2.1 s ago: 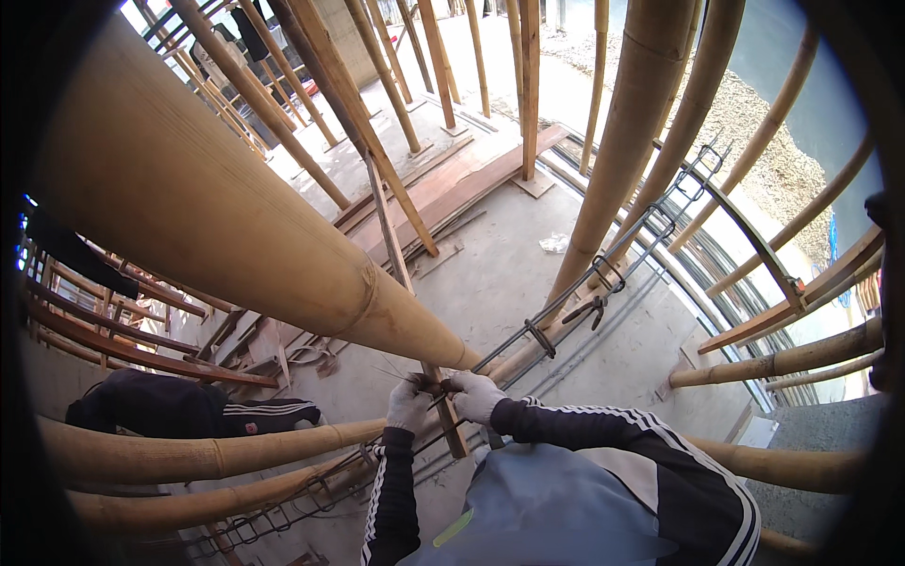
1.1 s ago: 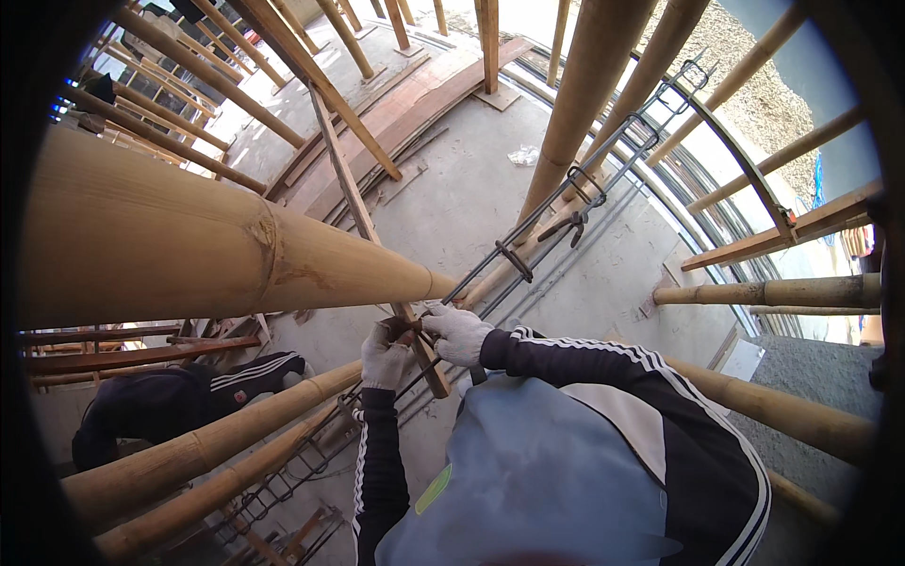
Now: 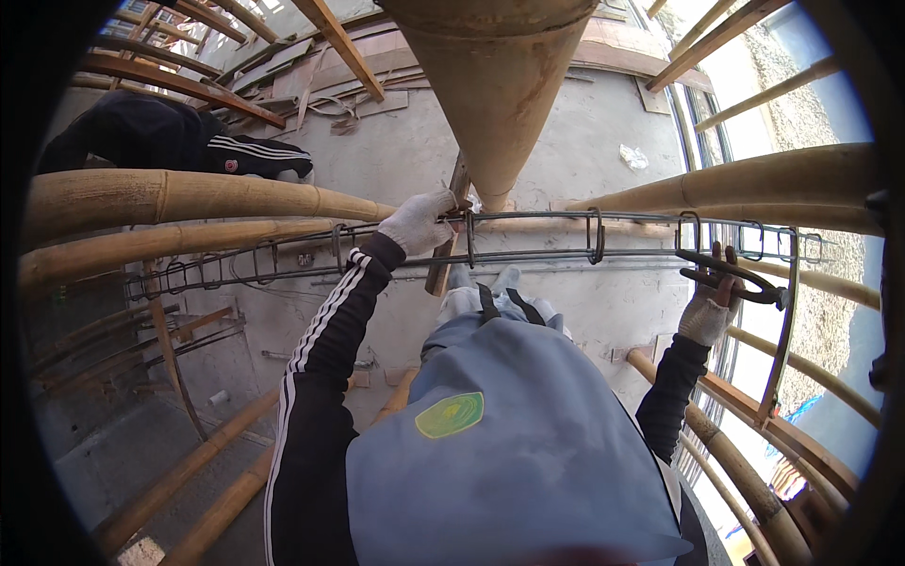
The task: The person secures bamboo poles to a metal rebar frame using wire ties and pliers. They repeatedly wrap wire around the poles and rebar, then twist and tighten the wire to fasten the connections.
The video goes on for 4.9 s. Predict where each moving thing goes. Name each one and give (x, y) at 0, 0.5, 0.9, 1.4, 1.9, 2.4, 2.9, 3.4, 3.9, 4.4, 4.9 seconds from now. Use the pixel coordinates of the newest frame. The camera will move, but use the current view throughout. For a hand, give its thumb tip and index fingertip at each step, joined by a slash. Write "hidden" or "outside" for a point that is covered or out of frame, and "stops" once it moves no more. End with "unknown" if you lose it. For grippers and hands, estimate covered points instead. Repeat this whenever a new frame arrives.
black steel pliers: (733, 280) (599, 279) (549, 262) (552, 289) (563, 267) (552, 228) (546, 239) (544, 224) (523, 213) (500, 211) (522, 221)
thin tie wire: (455, 215) (478, 211) (490, 210) (491, 212) (491, 214) (505, 210) (495, 210) stops
left hand: (455, 225)/(461, 206) (466, 216)/(469, 208) (487, 199)/(475, 214) (498, 206)/(473, 217) (480, 211)/(481, 213) (490, 211)/(492, 219) (479, 216)/(496, 216) (479, 220)/(490, 223) (477, 219)/(484, 222) (479, 218)/(488, 221) (478, 216)/(487, 214)
right hand: (728, 276)/(727, 259) (590, 315)/(601, 280) (565, 311)/(560, 290) (550, 324)/(553, 296) (585, 312)/(572, 282) (577, 258)/(568, 246) (574, 271)/(561, 257) (578, 233)/(563, 230) (558, 216)/(551, 213) (525, 217)/(525, 202) (531, 247)/(548, 225)

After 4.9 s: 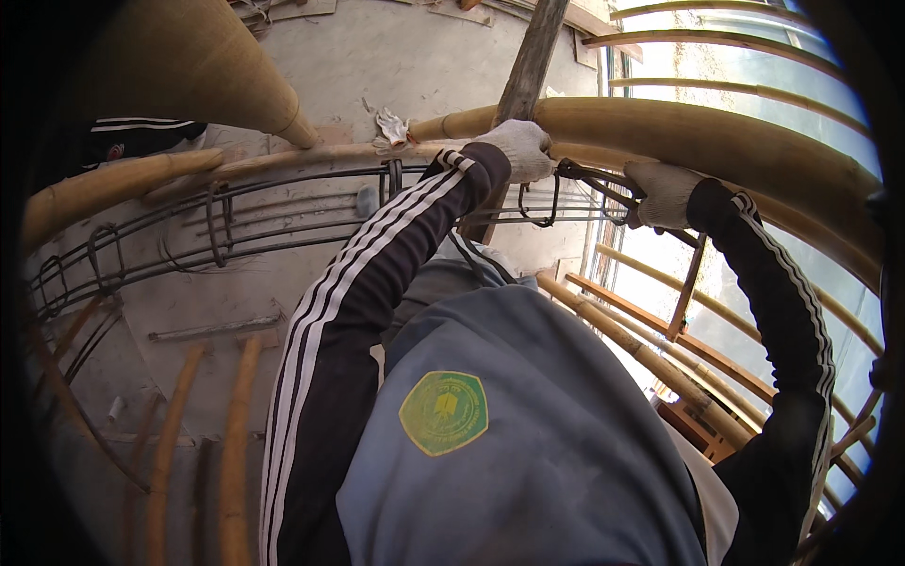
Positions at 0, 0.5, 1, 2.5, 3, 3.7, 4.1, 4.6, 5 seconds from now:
black steel pliers: (605, 187) (609, 204) (626, 204) (628, 186) (627, 186) (623, 181) (622, 182) (616, 175) (616, 175)
left hand: (542, 166)/(538, 162) (540, 169)/(537, 160) (599, 228)/(628, 187) (643, 207)/(647, 175) (647, 201)/(655, 176) (646, 193)/(648, 176) (641, 195)/(644, 177) (646, 189)/(649, 158) (644, 188)/(638, 171)
right hand: (631, 220)/(639, 201) (625, 230)/(633, 220) (639, 227)/(625, 207) (678, 204)/(667, 178) (669, 205)/(662, 202) (667, 205)/(654, 195) (669, 198)/(649, 179) (680, 184)/(656, 163) (674, 188)/(649, 171)

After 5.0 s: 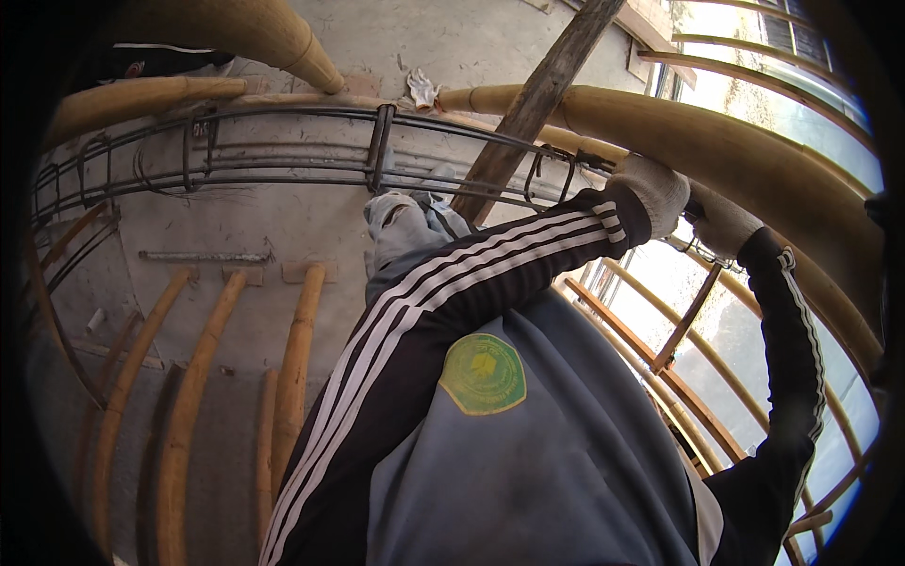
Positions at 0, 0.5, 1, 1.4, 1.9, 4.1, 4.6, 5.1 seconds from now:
black steel pliers: (639, 184) (638, 188) (636, 189) (632, 190) (659, 207) (714, 299) (705, 251) (708, 253)
thin tie wire: hidden hidden hidden hidden hidden (677, 251) (692, 239) (668, 254)
left hand: (667, 206)/(665, 187) (675, 224)/(661, 202) (675, 219)/(666, 203) (673, 220)/(666, 211) (621, 202)/(637, 187) (679, 259)/(666, 259) (692, 247)/(686, 252) (675, 254)/(666, 253)
right hand: (699, 215)/(676, 189) (687, 231)/(681, 227) (675, 244)/(675, 230) (675, 233)/(679, 230) (681, 232)/(678, 227) (721, 308)/(721, 302) (714, 261)/(719, 268) (663, 277)/(669, 259)

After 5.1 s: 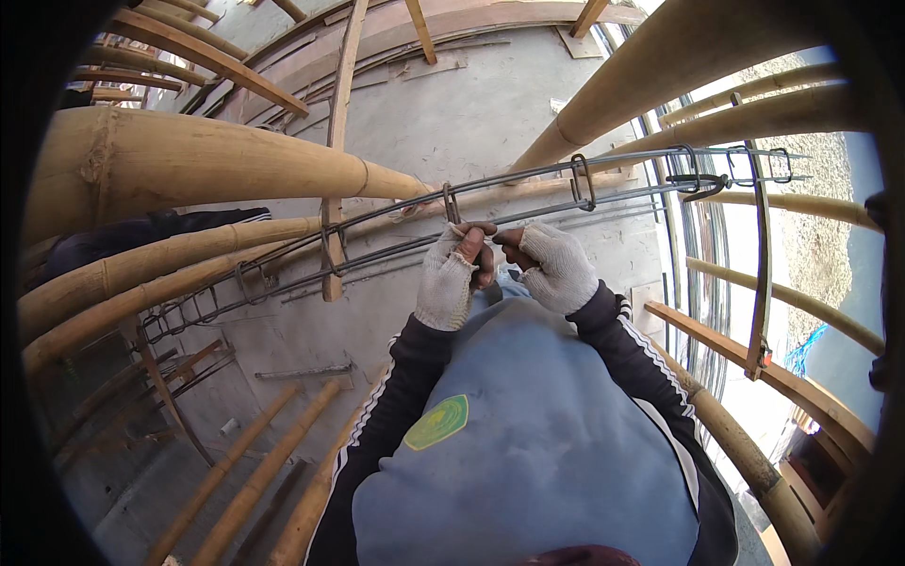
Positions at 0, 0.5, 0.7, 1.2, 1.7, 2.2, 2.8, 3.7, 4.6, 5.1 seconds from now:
thin tie wire: (488, 236) (434, 242) (409, 239) (422, 188) (444, 196) (451, 189) (451, 183) stops
left hand: (479, 231)/(491, 235) (417, 259)/(422, 249) (398, 251)/(404, 239) (406, 200)/(414, 186) (431, 194)/(442, 199) (439, 189)/(448, 184) (441, 190)/(459, 183) (438, 196)/(456, 182) (439, 193)/(459, 185) (440, 193)/(449, 188)
right hand: (517, 265)/(502, 239) (466, 252)/(455, 234) (475, 219)/(471, 215) (509, 220)/(507, 216) (454, 216)/(451, 199) (464, 205)/(466, 194) (457, 187)/(470, 183) (478, 171)/(484, 172) (495, 225)/(482, 193) (475, 217)/(473, 204)

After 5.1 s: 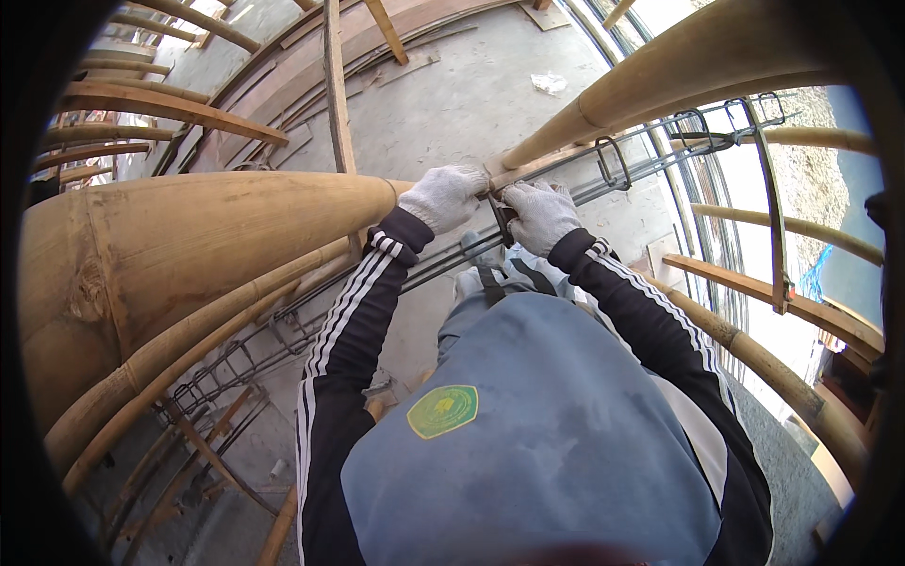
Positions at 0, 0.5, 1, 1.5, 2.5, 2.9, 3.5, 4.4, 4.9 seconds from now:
left hand: (474, 197)/(482, 190) (473, 199)/(480, 189) (471, 189)/(479, 174) (479, 182)/(473, 165) (479, 190)/(471, 173) (488, 196)/(481, 191) (498, 187)/(488, 180) (484, 188)/(480, 183) (478, 178)/(481, 171)
right hand: (515, 214)/(509, 201) (513, 200)/(505, 191) (504, 187)/(504, 179) (501, 188)/(499, 180) (491, 179)/(485, 172) (498, 185)/(490, 163) (496, 180)/(491, 159) (510, 188)/(512, 184) (495, 198)/(493, 192)

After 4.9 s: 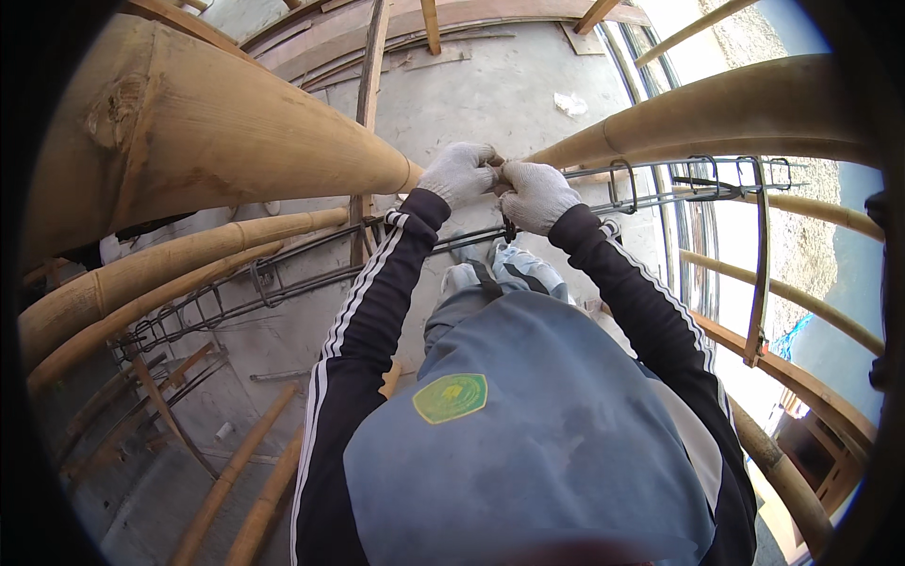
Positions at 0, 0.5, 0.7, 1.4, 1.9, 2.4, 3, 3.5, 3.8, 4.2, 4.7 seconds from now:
black steel pliers: (711, 190) (711, 190) (711, 190) (711, 190) (696, 187) (751, 196) (667, 226) (641, 252) (619, 212) (538, 131) (526, 116)
thin tie wire: (498, 171) (499, 170) (506, 171) (511, 180) (473, 182) (472, 182) (491, 180) (507, 178) (496, 169) (506, 171) (505, 171)
left hand: (492, 173)/(496, 167) (488, 182)/(484, 153) (492, 181)/(484, 159) (505, 186)/(490, 174) (478, 169)/(473, 173) (465, 185)/(470, 169) (498, 179)/(486, 183) (511, 182)/(493, 191) (515, 186)/(491, 196) (518, 186)/(483, 192) (518, 193)/(485, 200)
right hand: (507, 194)/(504, 188) (501, 159)/(502, 154) (509, 161)/(517, 162) (529, 170)/(541, 161) (700, 197)/(711, 192) (758, 205)/(758, 202) (678, 212)/(663, 210) (634, 277)/(616, 257) (625, 244)/(604, 215) (592, 143)/(575, 136) (583, 89)/(535, 83)

